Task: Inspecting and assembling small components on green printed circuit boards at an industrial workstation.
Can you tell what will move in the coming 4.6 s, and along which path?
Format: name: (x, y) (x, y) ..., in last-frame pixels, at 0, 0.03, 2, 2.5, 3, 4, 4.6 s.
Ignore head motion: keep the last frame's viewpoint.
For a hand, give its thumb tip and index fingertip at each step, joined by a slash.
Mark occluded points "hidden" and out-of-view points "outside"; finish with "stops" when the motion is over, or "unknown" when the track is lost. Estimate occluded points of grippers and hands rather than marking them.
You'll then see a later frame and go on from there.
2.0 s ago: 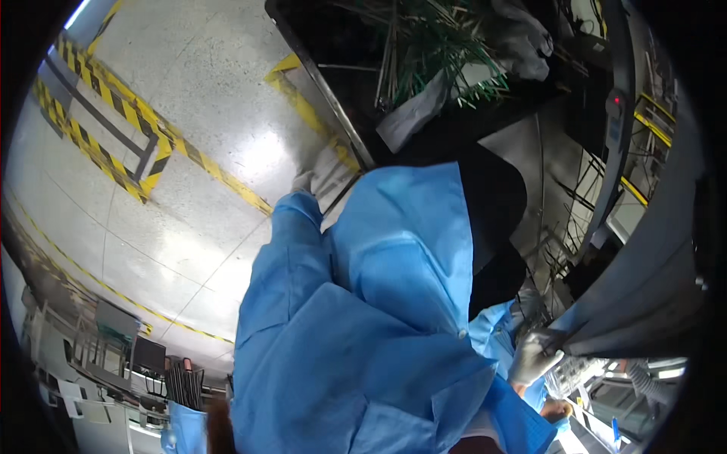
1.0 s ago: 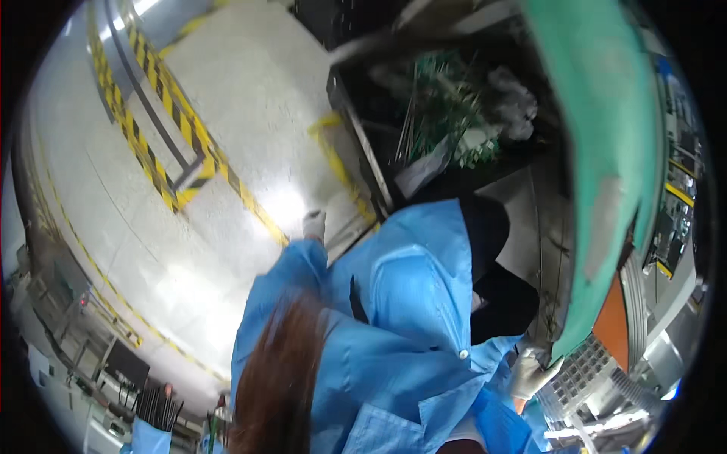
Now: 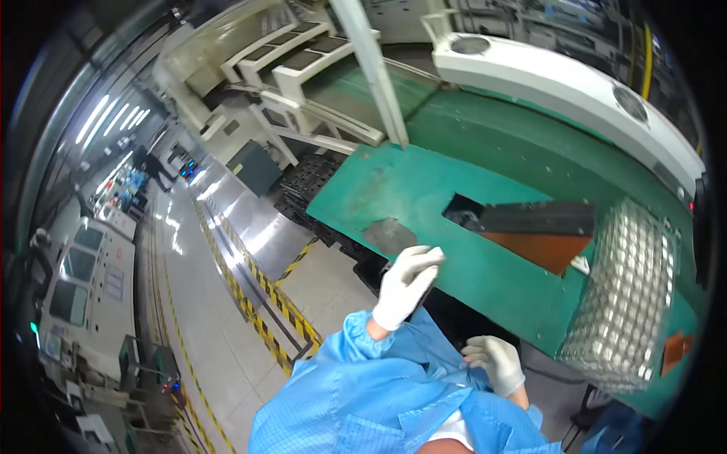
small silver metal connector: (436, 252) (452, 256) (496, 294) (501, 285) (492, 233) (492, 245) (485, 242)
right hand: (490, 338)/(472, 340) (487, 340)/(473, 340) (486, 297)/(491, 280) (492, 292)/(499, 276) (481, 246)/(492, 214) (482, 251)/(494, 228) (473, 258)/(491, 225)

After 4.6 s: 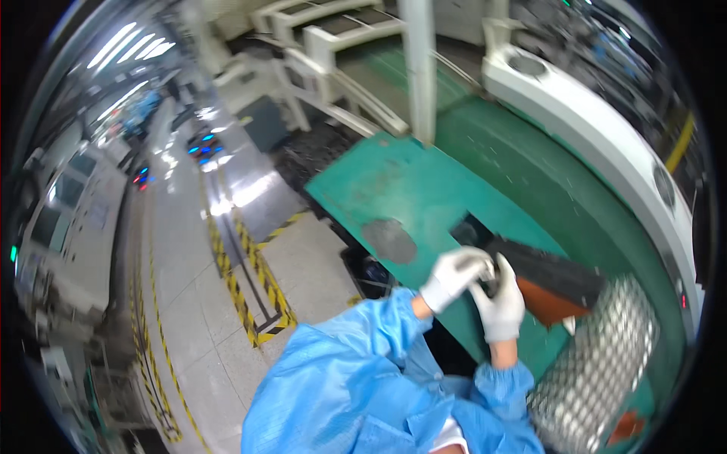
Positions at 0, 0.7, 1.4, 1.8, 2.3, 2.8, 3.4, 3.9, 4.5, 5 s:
small silver metal connector: (488, 272) (476, 267) (473, 259) (472, 265) (469, 258) (468, 262) (485, 274) (490, 272) stops
left hand: (480, 264)/(486, 260) (467, 258)/(481, 254) (462, 263)/(467, 248) (465, 277)/(472, 256) (463, 271)/(471, 252) (464, 270)/(469, 254) (479, 286)/(487, 262) (483, 280)/(490, 262) (485, 280)/(493, 265) (488, 279)/(495, 266)
right hand: (472, 284)/(499, 256) (475, 281)/(489, 257) (481, 275)/(492, 256) (472, 269)/(477, 258) (468, 265)/(476, 253) (469, 267)/(475, 256) (481, 277)/(491, 261) (486, 273)/(495, 260) stops

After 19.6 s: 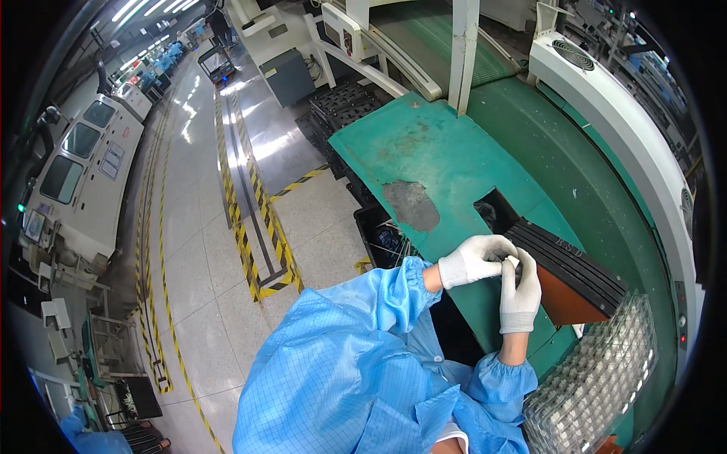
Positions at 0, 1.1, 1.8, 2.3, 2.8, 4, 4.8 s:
small silver metal connector: (512, 260) (510, 260) (495, 253) (489, 243) stops
left hand: (507, 268)/(516, 257) (503, 269)/(514, 255) (491, 264)/(499, 245) (482, 246)/(489, 232) (479, 241)/(489, 225) stops
right hand: (508, 263)/(518, 250) (506, 263)/(517, 251) (490, 259)/(502, 245) (489, 250)/(496, 244) stops

